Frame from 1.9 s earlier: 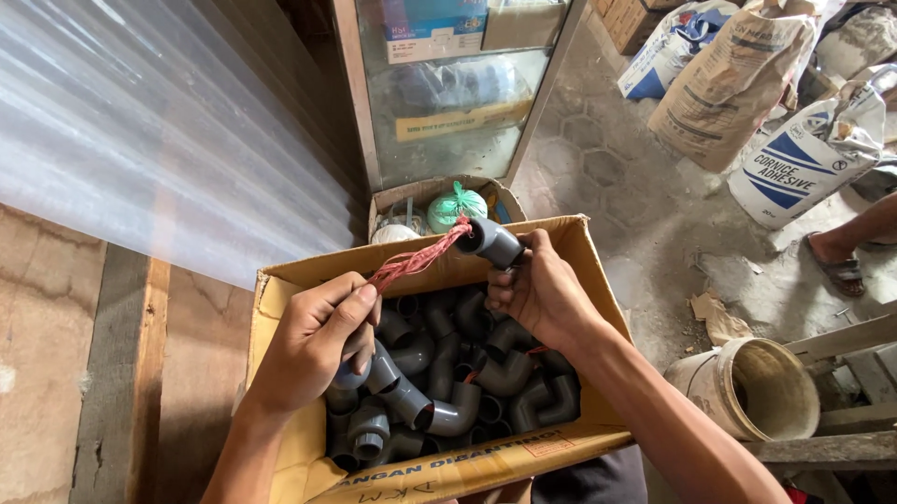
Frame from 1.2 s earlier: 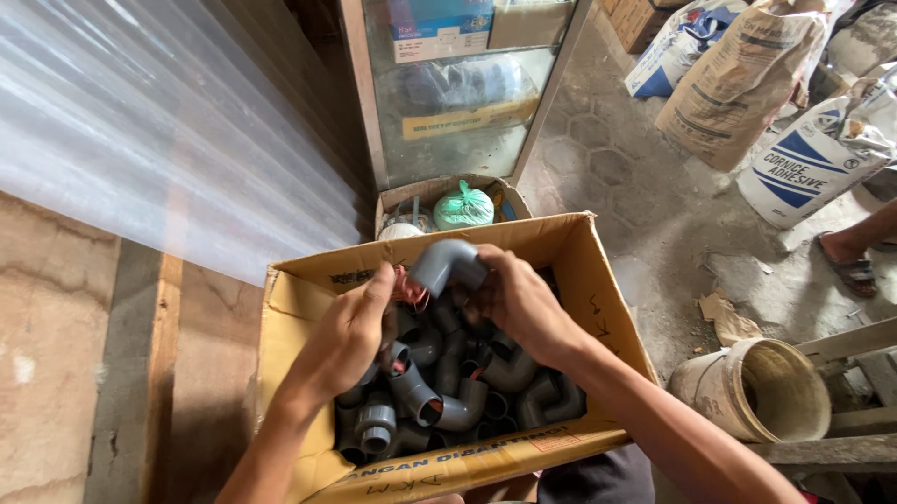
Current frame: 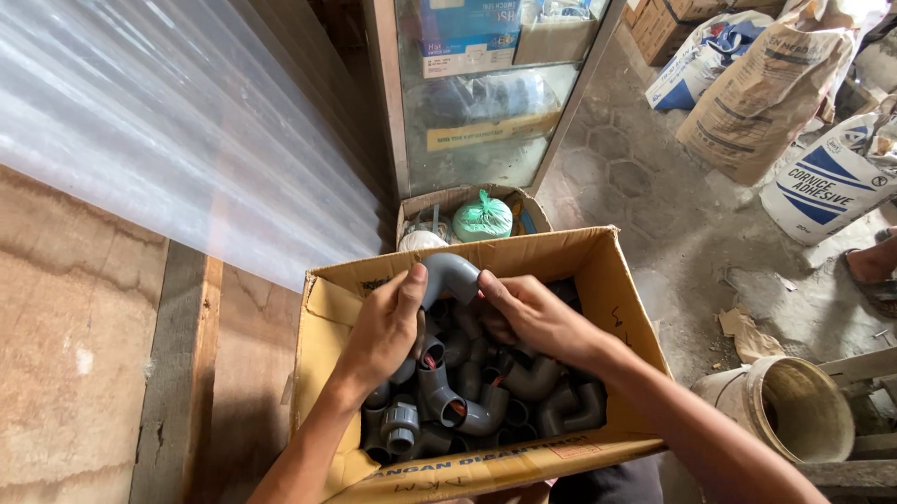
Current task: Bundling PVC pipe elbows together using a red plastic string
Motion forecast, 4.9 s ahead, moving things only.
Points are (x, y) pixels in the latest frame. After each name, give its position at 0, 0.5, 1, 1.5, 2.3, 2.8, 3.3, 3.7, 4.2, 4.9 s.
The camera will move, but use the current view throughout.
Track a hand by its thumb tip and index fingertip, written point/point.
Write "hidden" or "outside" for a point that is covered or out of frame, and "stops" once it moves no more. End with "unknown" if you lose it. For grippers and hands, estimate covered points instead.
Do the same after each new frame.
red plastic string: (429, 361) (472, 257) (497, 196) (501, 390) (497, 374) (492, 351) (438, 294) (456, 342) (527, 277) (564, 182)
gray PVC elbow: (448, 276) (436, 271) (454, 290) (395, 300) hidden hidden hidden hidden hidden hidden
gray PVC elbow: (440, 398) (440, 398) (447, 420) (460, 412) (482, 398) (470, 368) (426, 331) (385, 278) hidden hidden
gray PVC elbow: (426, 347) (426, 343) (459, 376) (430, 408) hidden hidden hidden hidden hidden hidden
gray PVC elbow: (485, 413) (485, 413) (485, 413) (485, 413) (485, 413) (485, 413) (485, 413) (472, 434) (497, 402) (507, 332)
left hand: (419, 266)/(426, 320) (439, 315)/(446, 307) (461, 325)/(478, 340) (400, 338)/(437, 349) (451, 366)/(419, 353) (504, 406)/(506, 368) (459, 344)/(452, 316) (417, 292)/(385, 277) (412, 352)/(404, 314) (539, 388)/(530, 362)
right hand: (481, 277)/(489, 326) (479, 242)/(510, 292) (523, 102)/(536, 167) (441, 465)/(420, 368) (511, 278)/(494, 316) (513, 197)/(488, 249) (469, 300)/(438, 295) (483, 376)/(502, 417) (531, 298)/(539, 349) (581, 171)/(584, 234)

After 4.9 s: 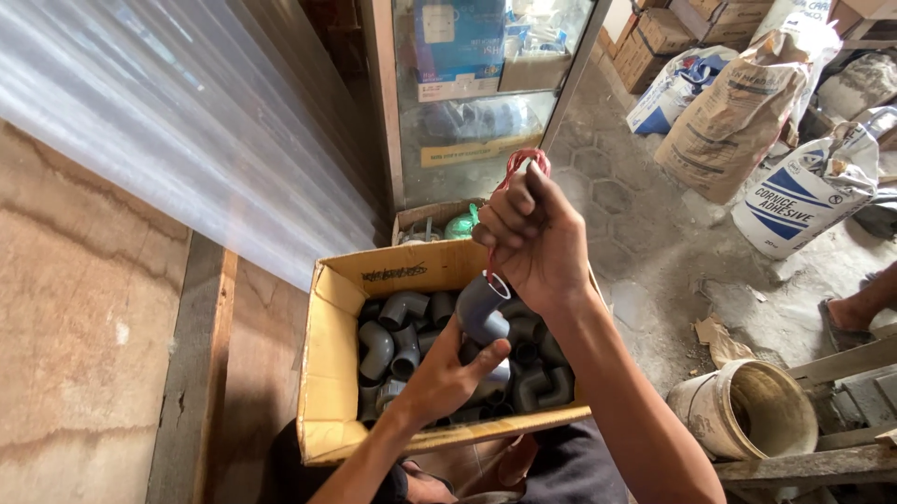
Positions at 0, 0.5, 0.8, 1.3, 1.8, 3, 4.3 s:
red plastic string: (516, 175) (447, 235) (422, 316) (475, 290) (522, 280) (463, 327) (493, 319)
gray PVC elbow: (482, 307) (423, 274) (398, 271) (384, 276) (364, 304) hidden hidden
gray PVC tee fitting: (491, 372) (446, 368) (442, 354) (574, 319) (592, 313) (373, 269) hidden
gray PVC tee fitting: hidden hidden hidden (537, 378) (532, 372) (491, 366) (479, 369)
left hand: (505, 345)/(501, 329) (447, 299)/(440, 303) (415, 285)/(424, 288) (410, 287)/(402, 323) (394, 321)/(367, 342) (352, 257)/(374, 264) (501, 398)/(484, 349)
right hand: (528, 167)/(531, 213) (454, 321)/(438, 317) (437, 353)/(436, 316) (596, 304)/(544, 311) (615, 303)/(578, 297) (541, 369)/(523, 379) (526, 269)/(518, 292)

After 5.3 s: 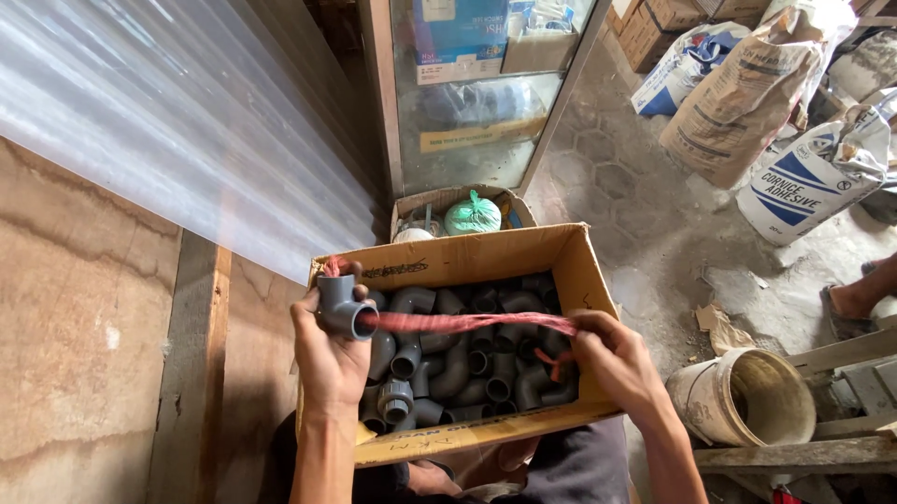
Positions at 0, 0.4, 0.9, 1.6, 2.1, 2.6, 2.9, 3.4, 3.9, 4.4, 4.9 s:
red plastic string: (469, 322) (552, 351) (532, 306) (435, 320) (431, 425) (432, 426) (434, 423) (445, 414) (438, 415) (521, 316) (474, 311)
gray PVC tee fitting: (343, 308) (421, 322) (390, 293) (410, 319) (410, 319) hidden hidden hidden hidden hidden hidden
gray PVC elbow: hidden hidden hidden hidden (448, 300) (457, 295) (474, 318) (436, 355) (423, 348) (437, 363) (460, 373)
left hand: (316, 291)/(329, 271) (422, 308)/(403, 300) (397, 301)/(386, 280) (434, 332)/(445, 366) (372, 347)/(396, 350) (378, 352)/(401, 364) (391, 361)/(409, 384) (420, 356)/(427, 371) (414, 359)/(407, 357) (441, 387)/(413, 363) (475, 405)/(441, 368)
right hand: (582, 339)/(565, 325) (411, 361)/(432, 303) (537, 311)/(534, 335) (449, 385)/(449, 384) (432, 327)/(451, 288) (467, 291)/(465, 281) (492, 309)/(464, 312) (434, 349)/(419, 336) (454, 352)/(476, 386) (623, 271)/(612, 312) (480, 337)/(470, 346)

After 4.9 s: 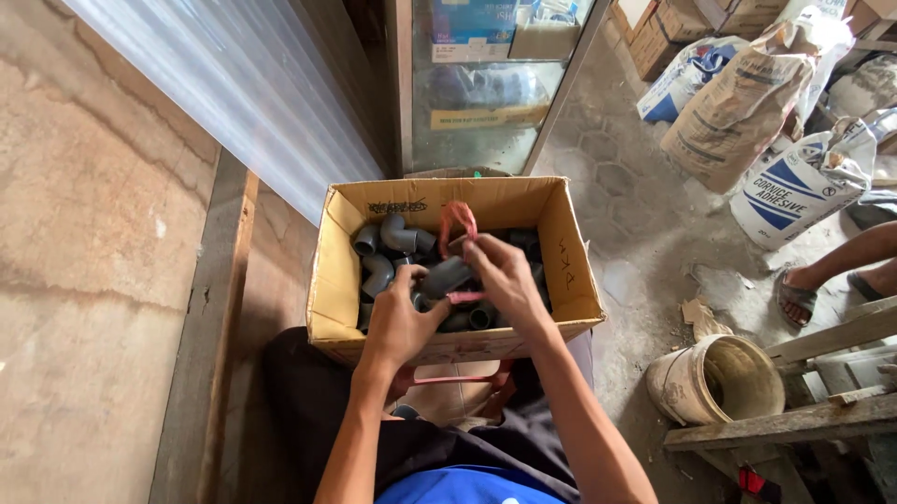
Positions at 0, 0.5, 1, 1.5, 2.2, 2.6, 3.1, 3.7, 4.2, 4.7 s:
red plastic string: (458, 221) (470, 260) (483, 256) (448, 236) (417, 232) (409, 238) (394, 252) (432, 231) (427, 259) (425, 322)
gray PVC elbow: (444, 277) (450, 294) (448, 298) (445, 286) (438, 305) (433, 309) (446, 287) (441, 293) hidden hidden
left hand: (454, 301)/(429, 275) (465, 319)/(439, 293) (459, 322)/(436, 297) (460, 296)/(446, 282) (444, 274)/(453, 270) (433, 252)/(440, 251) (388, 240)/(400, 236) (446, 240)/(454, 244) (342, 224)/(359, 223) (389, 251)/(400, 259)
right hand: (462, 242)/(453, 251) (451, 260)/(456, 285) (492, 227)/(479, 248) (435, 267)/(440, 258) (430, 251)/(425, 244) (430, 290)/(429, 275) (432, 308)/(439, 278) (431, 317)/(425, 234) (492, 270)/(513, 273) (396, 261)/(388, 223)

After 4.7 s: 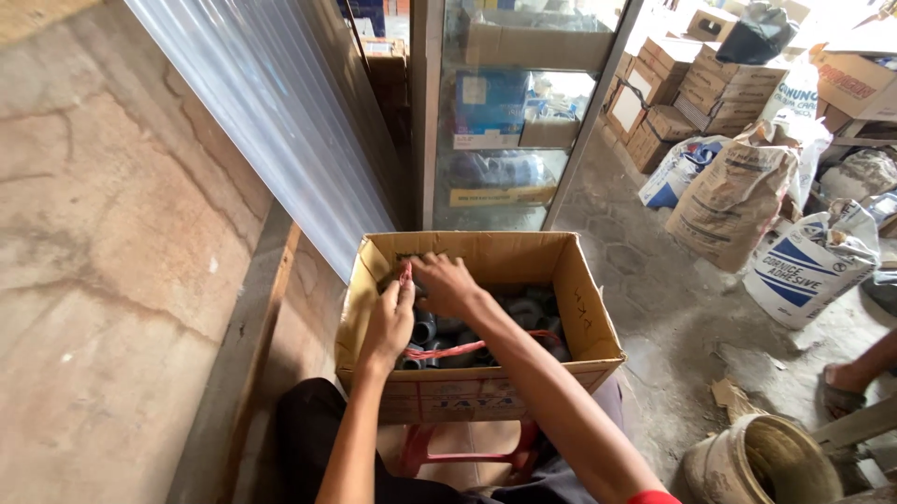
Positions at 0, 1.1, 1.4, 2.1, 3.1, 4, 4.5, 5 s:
red plastic string: (448, 350) (475, 345) (478, 347) (479, 348) (476, 368) (464, 383) (451, 405) (468, 359)
gray PVC elbow: hidden hidden hidden hidden (476, 318) (473, 327) (466, 341) (461, 299)
open cardboard box of fittings: (476, 322) (472, 320) (475, 321) (474, 322) (477, 347) stops
left hand: (418, 278)/(426, 291) (479, 374)/(458, 363) (481, 382)/(457, 366) (482, 384)/(464, 371) (462, 326)/(456, 351) (449, 337)/(443, 358) (450, 353)/(442, 372) (466, 298)/(448, 304)
right hand: (419, 306)/(413, 270) (473, 336)/(487, 330) (472, 341)/(485, 331) (471, 342)/(485, 333) (469, 329)/(478, 315) (466, 342)/(472, 324) (460, 357)/(458, 332) (461, 319)/(457, 278)

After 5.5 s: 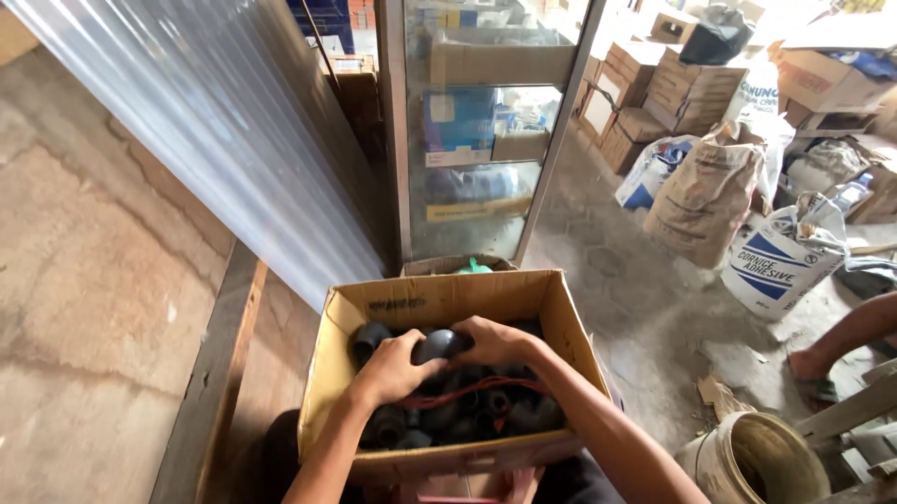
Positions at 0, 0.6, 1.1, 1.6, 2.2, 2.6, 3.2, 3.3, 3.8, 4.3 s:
red plastic string: (462, 392) (466, 404) (457, 329) (447, 342) (441, 313) (446, 290) (428, 323) (432, 322) (446, 278) (459, 248)
gray PVC elbow: (439, 344) (427, 380) (424, 382) (418, 372) (423, 347) (433, 361) (435, 361) (439, 355) (457, 343) (464, 333)
left hand: (443, 363)/(427, 348) (422, 407)/(420, 367) (430, 408)/(423, 366) (428, 383)/(416, 362) (433, 359)/(424, 316) (440, 375)/(429, 317) (445, 367)/(433, 306) (449, 361)/(433, 298) (460, 356)/(451, 318) (471, 348)/(461, 310)
right hand: (448, 364)/(453, 352) (446, 342)/(460, 343) (478, 300)/(473, 311) (456, 344)/(463, 293) (439, 356)/(421, 337) (449, 292)/(442, 301) (427, 342)/(423, 337) (429, 326)/(422, 325) (440, 294)/(440, 296) (458, 249)/(449, 247)

